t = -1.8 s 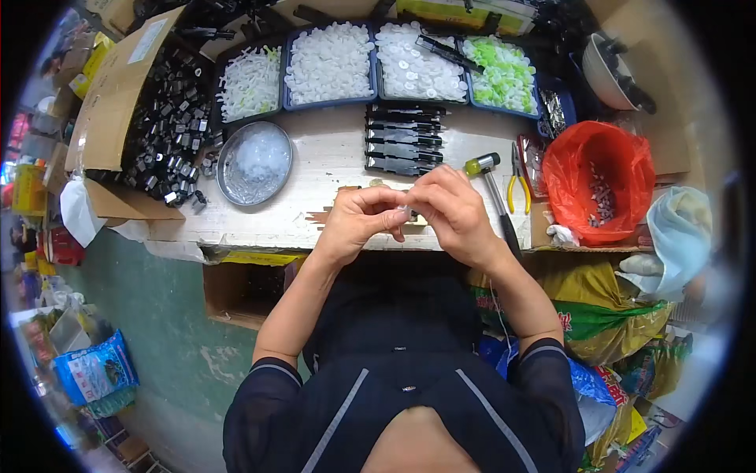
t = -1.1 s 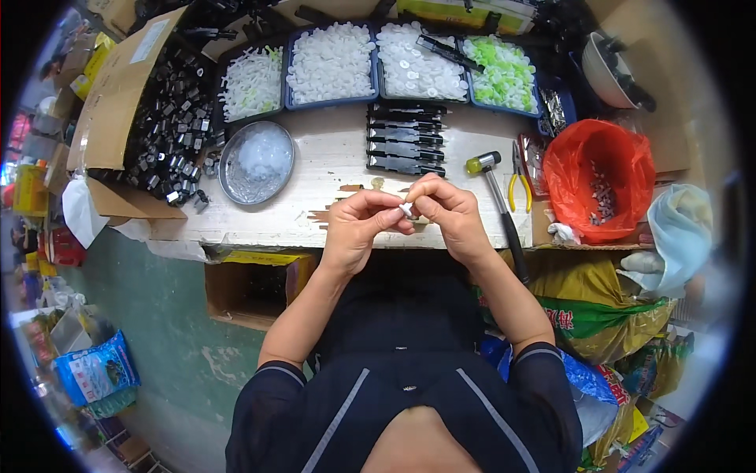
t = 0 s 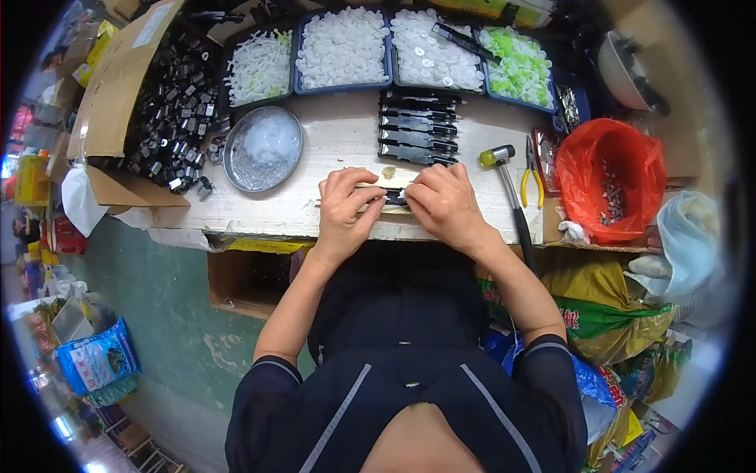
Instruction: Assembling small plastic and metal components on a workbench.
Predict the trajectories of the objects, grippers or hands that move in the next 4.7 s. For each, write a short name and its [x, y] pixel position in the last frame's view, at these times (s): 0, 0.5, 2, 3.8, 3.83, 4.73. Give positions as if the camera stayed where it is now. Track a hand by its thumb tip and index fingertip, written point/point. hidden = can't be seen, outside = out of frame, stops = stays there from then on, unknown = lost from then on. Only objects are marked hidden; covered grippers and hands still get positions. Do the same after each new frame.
thin white plastic lever: hidden hidden hidden [275, 159] [273, 159] [367, 175]
small grey metal part: hidden hidden hidden [516, 155] [508, 156] [391, 181]
left hand: [380, 201]/[381, 193] [385, 205]/[382, 200] [287, 84]/[291, 75] [270, 162]/[269, 156] [270, 161]/[269, 156] [355, 175]/[360, 167]
right hand: [411, 199]/[413, 195] [399, 203]/[397, 198] [605, 220]/[614, 200] [517, 164]/[522, 155] [508, 166]/[512, 155] [404, 184]/[402, 179]

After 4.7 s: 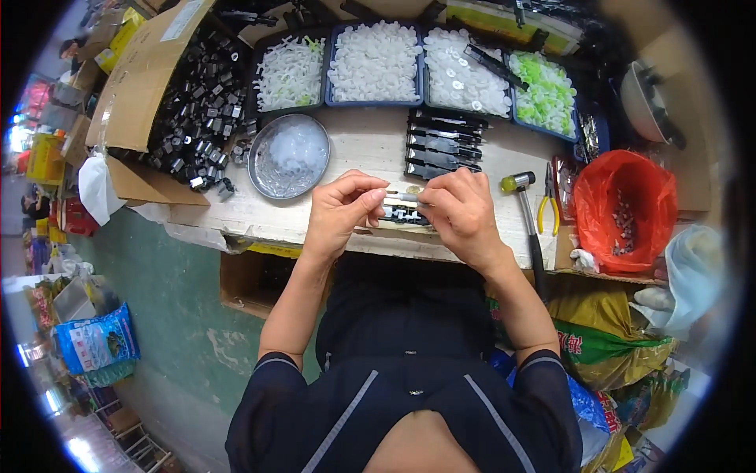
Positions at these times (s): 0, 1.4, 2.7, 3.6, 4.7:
black plastic gearbox cover: [496, 67] [496, 67] [496, 67] [504, 57] [397, 212]
thin white plastic lever: [393, 194] [412, 213] hidden hidden hidden
left hand: [381, 192]/[387, 185] [411, 223]/[413, 203] [410, 225]/[409, 221] [412, 226]/[410, 221] [384, 224]/[385, 201]
right hand: [429, 205]/[427, 201] [450, 224]/[448, 213] [461, 230]/[448, 223] [501, 63]/[497, 52] [398, 227]/[402, 201]

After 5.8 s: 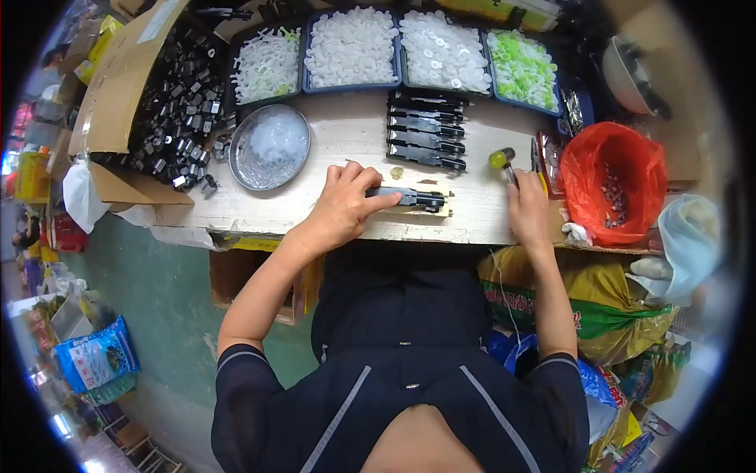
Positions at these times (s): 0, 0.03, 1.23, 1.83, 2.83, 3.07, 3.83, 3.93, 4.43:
mallet with yellow-green face and black grip: [519, 192] [519, 191] [473, 222] [442, 204] [508, 178] stops
black plastic gearbox housing: [409, 201] [409, 201] [409, 201] [409, 201] [405, 199] [423, 165] [431, 109] stops
black plastic gearbox cover: [402, 195] [402, 195] [402, 195] [402, 195] [403, 197] [420, 163] [431, 108] stops
left hand: [366, 206]/[398, 197] [364, 206]/[398, 197] [365, 200]/[400, 199] [367, 199]/[388, 162] [384, 209]/[395, 185] [396, 180]/[405, 160] [406, 123]/[407, 107] [373, 123]/[372, 107] [222, 193]/[219, 188]
right hand: [511, 186]/[515, 170] [510, 187]/[513, 171] [448, 217]/[456, 205] [426, 200]/[425, 185] [501, 173]/[502, 151] [514, 185]/[512, 161] [466, 30]/[459, 20] [446, 2]/outside outside

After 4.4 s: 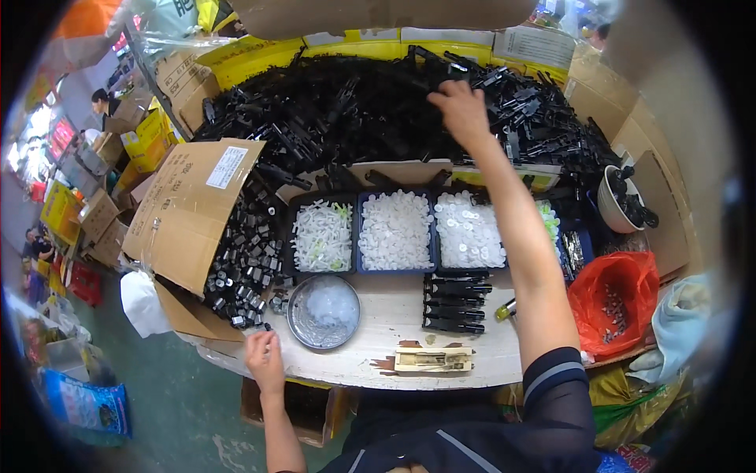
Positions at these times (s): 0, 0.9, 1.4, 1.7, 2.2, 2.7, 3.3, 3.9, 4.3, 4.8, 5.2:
black plastic gearbox housing: hidden [440, 359] [424, 356] [428, 354] [434, 354] [458, 339] [466, 333] [423, 356] [422, 354] [430, 357] [430, 357]
small metal motor: [265, 329] [288, 336] [281, 345] [276, 347] [323, 347] [369, 355] [386, 358] [380, 359] [391, 355] [408, 359] [409, 359]
left hand: [275, 339]/[273, 335] [295, 338]/[282, 329] [291, 342]/[286, 337] [284, 349]/[275, 339] [322, 350]/[318, 336] [360, 357]/[365, 340] [373, 358]/[382, 346] [370, 358]/[374, 347] [388, 358]/[386, 343] [405, 362]/[410, 344] [401, 351]/[401, 346]
right hand: [449, 107]/[434, 99] [440, 356]/[439, 349] [429, 351]/[415, 346] [431, 366]/[416, 354] [455, 347]/[446, 343] [466, 338]/[455, 337] [482, 337]/[481, 330] [430, 364]/[422, 348] [425, 365]/[414, 349] [430, 362]/[429, 346] [431, 360]/[431, 347]

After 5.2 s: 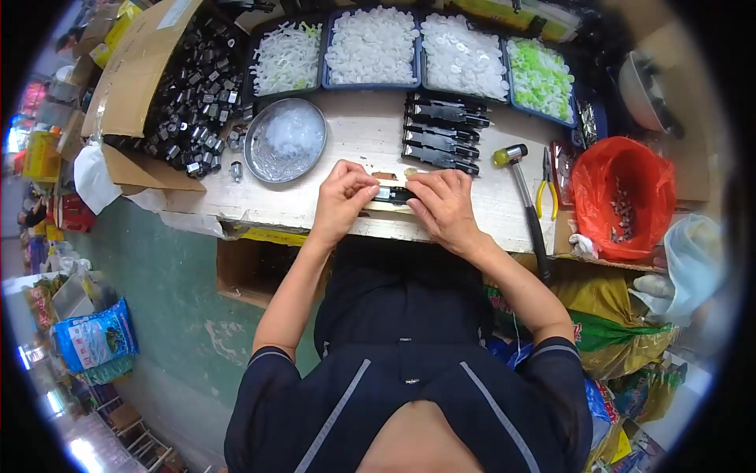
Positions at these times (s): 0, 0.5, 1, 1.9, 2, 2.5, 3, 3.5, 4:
small white plastic gear: hidden hidden hidden hidden hidden hidden hidden [374, 63] [410, 199]
left hand: [376, 191]/[376, 184] [364, 92]/[354, 86] [373, 61]/[366, 59] [358, 31]/[358, 32] [349, 30]/[350, 30] [365, 37]/[363, 35] [387, 80]/[379, 72] [371, 59]/[373, 52] [409, 204]/[416, 187]
right hand: [412, 204]/[412, 186] [589, 185]/[590, 177] [592, 178]/[592, 172] [555, 154]/[556, 147] [555, 155]/[555, 148] [567, 170]/[565, 163] [568, 170]/[567, 166] [572, 173]/[571, 169] [454, 190]/[441, 184]

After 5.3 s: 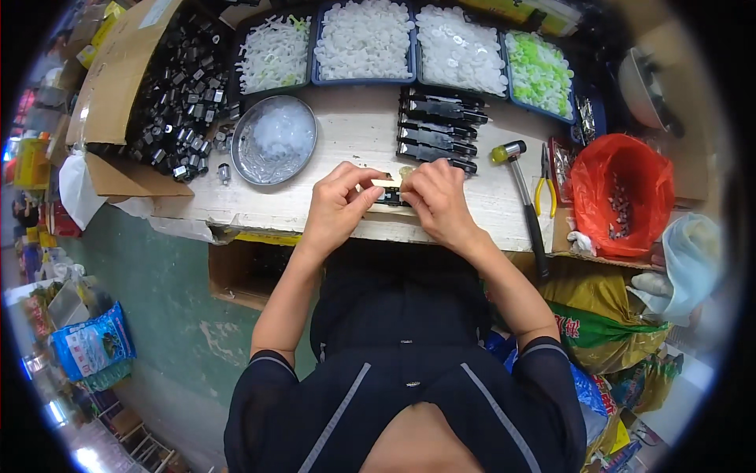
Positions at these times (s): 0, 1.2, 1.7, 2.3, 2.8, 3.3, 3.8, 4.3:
flat white plastic gear: hidden hidden [454, 54] [417, 218] [419, 228] [412, 202] [407, 197] [397, 196]
thin metal axle pin: hidden hidden hidden [425, 211] [419, 224] [413, 201] [408, 196] hidden
left hand: [384, 192]/[384, 176] [457, 87]/[445, 73] [453, 63]/[453, 57] [410, 219]/[413, 212] [411, 229]/[414, 224] [403, 201]/[408, 196] [399, 201]/[404, 194] [392, 209]/[396, 185]
right hand: [407, 194]/[409, 190] [570, 175]/[568, 167] [576, 168]/[573, 161] [441, 212]/[434, 204] [433, 218]/[419, 214] [424, 201]/[421, 192] [418, 203]/[420, 197] [413, 205]/[411, 197]

